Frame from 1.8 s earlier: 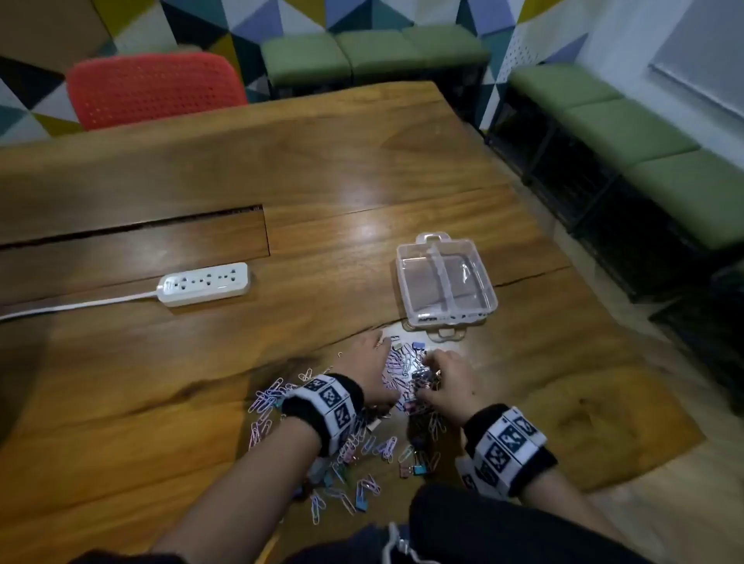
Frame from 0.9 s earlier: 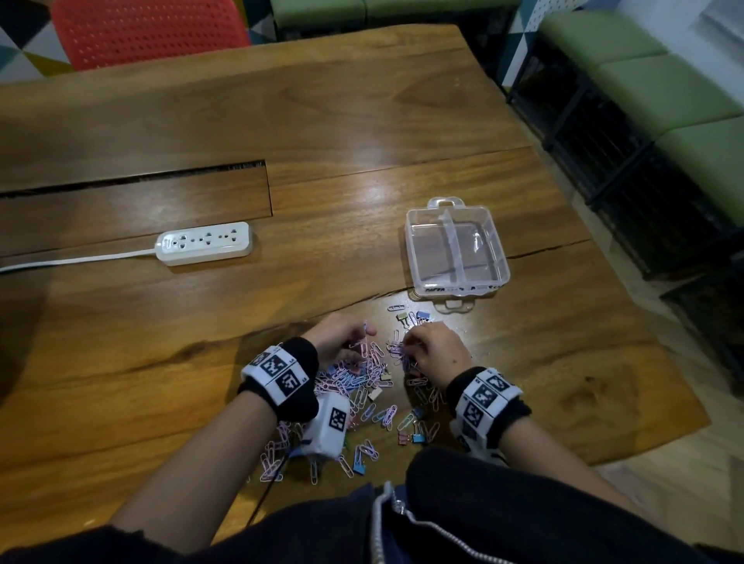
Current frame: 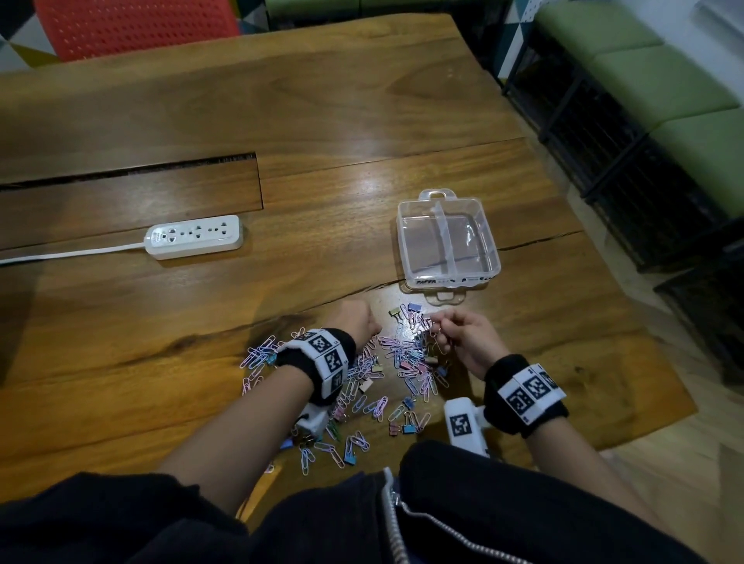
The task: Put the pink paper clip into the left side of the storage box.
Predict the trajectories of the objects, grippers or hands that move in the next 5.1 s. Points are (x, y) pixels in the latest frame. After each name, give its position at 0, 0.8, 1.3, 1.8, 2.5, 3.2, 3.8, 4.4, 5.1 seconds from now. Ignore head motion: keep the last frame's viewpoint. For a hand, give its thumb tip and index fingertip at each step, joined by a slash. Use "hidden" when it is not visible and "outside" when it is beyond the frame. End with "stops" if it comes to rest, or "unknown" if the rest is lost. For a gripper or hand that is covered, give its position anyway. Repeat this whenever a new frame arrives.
small bunch of paper clips: (435, 324) (452, 334) (463, 341) (463, 342) hidden hidden hidden hidden (474, 355)
left hand: (379, 322)/(371, 328) (394, 329)/(383, 329) (400, 343)/(385, 350) (405, 315)/(404, 329) (420, 330)/(403, 329) (412, 342)/(398, 333) (416, 346)/(404, 351) (405, 344)/(396, 342) (405, 333)/(405, 340)
right hand: (443, 320)/(433, 320) (410, 333)/(415, 336) (455, 321)/(454, 322) (455, 322)/(452, 330) (467, 336)/(452, 325) (419, 361)/(436, 342) (425, 362)/(445, 339) (425, 348)/(427, 349) (463, 331)/(460, 337)

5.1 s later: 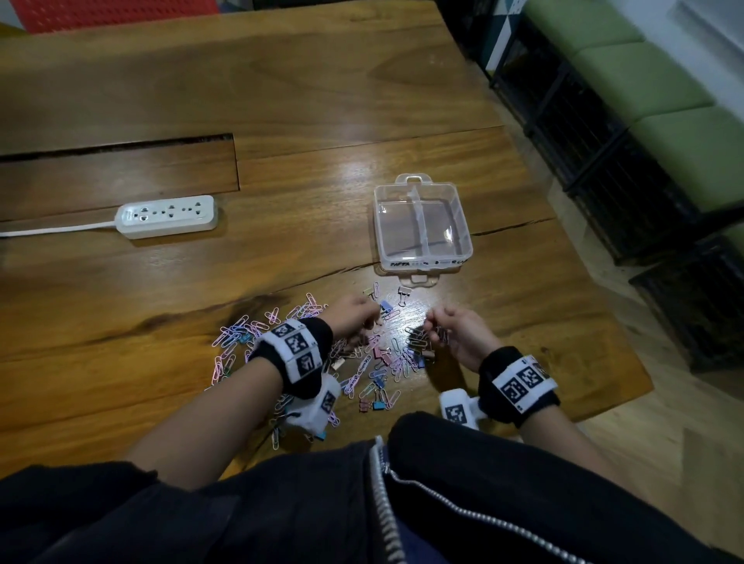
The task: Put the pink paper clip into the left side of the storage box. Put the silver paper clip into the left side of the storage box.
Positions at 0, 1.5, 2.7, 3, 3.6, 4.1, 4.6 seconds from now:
small bunch of paper clips: (443, 334) (458, 330) hidden hidden hidden hidden hidden
left hand: (377, 312)/(375, 319) (390, 305)/(385, 320) (410, 338)/(402, 328) (380, 295)/(378, 310) (408, 183)/(410, 207) (368, 288)/(376, 285) (373, 306)/(375, 298)
right hand: (433, 311)/(429, 316) (461, 312)/(448, 306) (437, 254)/(446, 261) (409, 214)/(404, 222) (425, 227)/(429, 228) (429, 301)/(429, 293) (428, 326)/(421, 320)

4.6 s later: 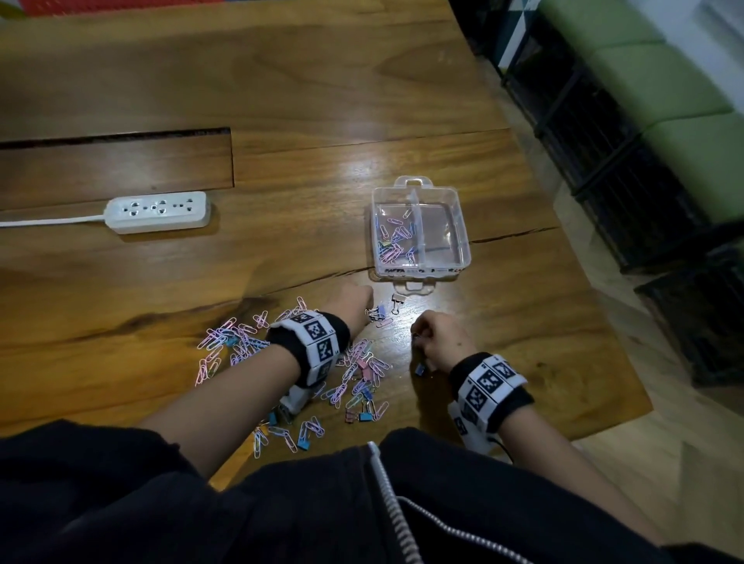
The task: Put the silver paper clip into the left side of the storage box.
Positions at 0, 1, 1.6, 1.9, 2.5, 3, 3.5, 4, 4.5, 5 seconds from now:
blue binder clip: (379, 312) (357, 279) stops
left hand: (365, 313)/(368, 304) (345, 281)/(346, 273) (362, 302)/(351, 300) (370, 317)/(358, 314) (346, 319)/(336, 313) (356, 325)/(356, 333) (362, 360)/(359, 341) (350, 334)/(358, 334) (373, 355)/(360, 323) (363, 332)/(352, 341)
right hand: (421, 336)/(414, 329) (403, 314)/(389, 303) (387, 326)/(391, 322) (415, 309)/(413, 310) (373, 373)/(379, 349) (379, 358)/(380, 350) (400, 329)/(398, 331) (378, 329)/(386, 335) (384, 344)/(388, 341) (439, 334)/(427, 320)

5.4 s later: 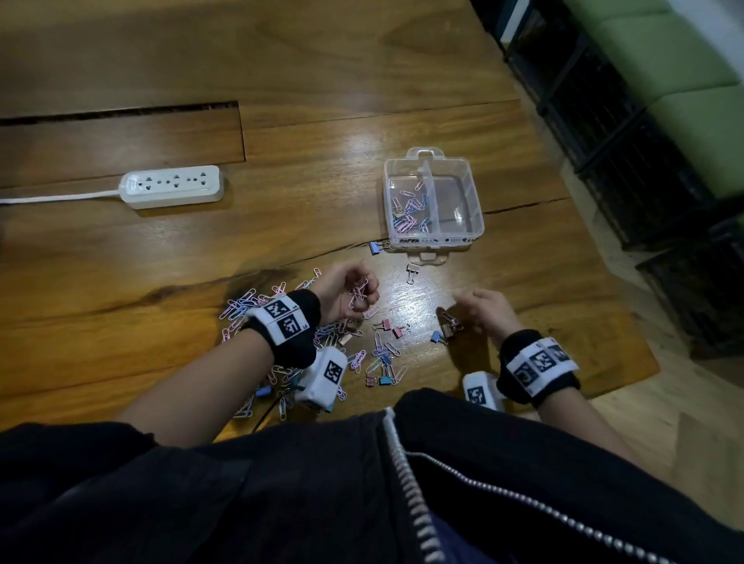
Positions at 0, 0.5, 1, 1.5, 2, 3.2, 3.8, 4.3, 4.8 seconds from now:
small bunch of paper clips: hidden hidden hidden hidden hidden (443, 324) hidden hidden (410, 354)
left hand: (369, 275)/(374, 286) (377, 305)/(364, 311) (391, 328)/(382, 324) (389, 364)/(385, 335) (382, 337)/(372, 330) (404, 309)/(394, 310) (385, 361)/(391, 322) (381, 358)/(376, 330) (364, 360)/(364, 339)
right hand: (451, 291)/(458, 306) (445, 302)/(447, 305) (398, 357)/(410, 354) (394, 350)/(397, 339) (410, 334)/(416, 339) (443, 324)/(430, 317) (407, 351)/(411, 338) (410, 338)/(408, 339) (393, 336)/(390, 343)

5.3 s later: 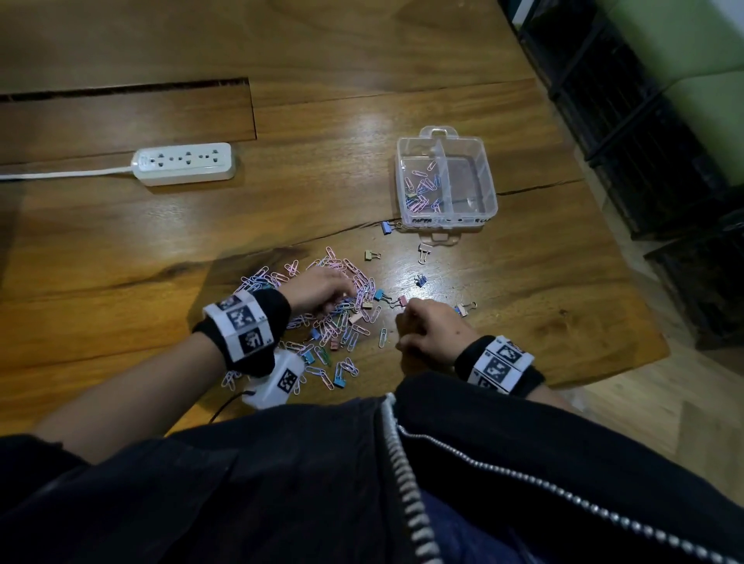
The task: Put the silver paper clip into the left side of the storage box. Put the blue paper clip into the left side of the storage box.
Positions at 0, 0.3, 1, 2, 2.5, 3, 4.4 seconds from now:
bunch of pink and blue paper clips: hidden hidden hidden hidden hidden (397, 208) (419, 191)
left hand: (352, 285)/(355, 296) (366, 341)/(336, 303) (346, 288)/(338, 304) (350, 317)/(346, 307) (353, 313)/(342, 317) (412, 192)/(405, 192) (342, 295)/(357, 250)
right hand: (395, 340)/(401, 314) (371, 330)/(372, 309) (398, 294)/(395, 296) (394, 296)/(389, 296) (361, 332)/(373, 321) (424, 283)/(429, 284) (360, 313)/(360, 294)

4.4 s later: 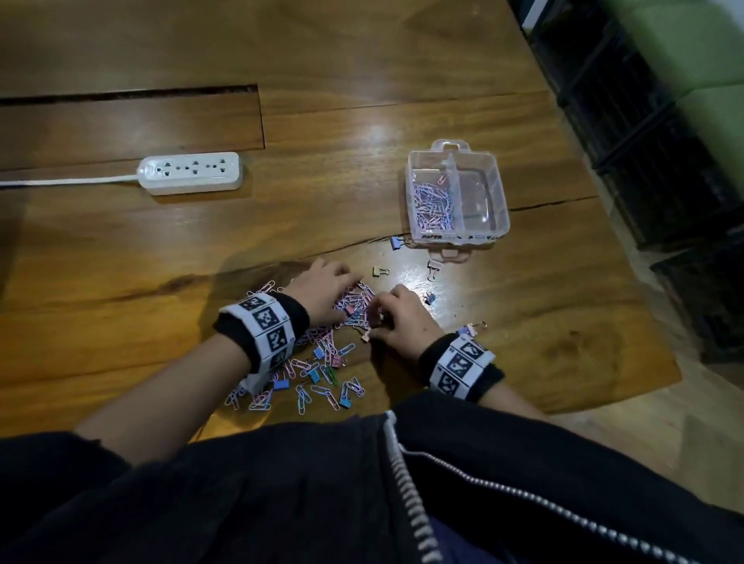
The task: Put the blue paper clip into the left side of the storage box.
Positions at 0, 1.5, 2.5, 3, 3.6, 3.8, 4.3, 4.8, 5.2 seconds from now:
bunch of pink and blue paper clips: (349, 298) (322, 285) (328, 296) (331, 302) (335, 291) (326, 296) (331, 293) (335, 289) (338, 287)
left hand: (349, 313)/(365, 266) (326, 263)/(336, 272) (357, 326)/(345, 312) (346, 285)/(346, 297) (343, 267)/(349, 279) (337, 276)/(347, 280) (362, 328)/(338, 297) (357, 305)/(348, 316) (340, 289)/(347, 277)
right hand: (367, 332)/(368, 312) (366, 320)/(366, 298) (404, 294)/(408, 296) (381, 307)/(394, 299) (395, 306)/(386, 298) (414, 290)/(408, 295) (380, 326)/(382, 296) (390, 315)/(388, 313) (411, 277)/(401, 278)

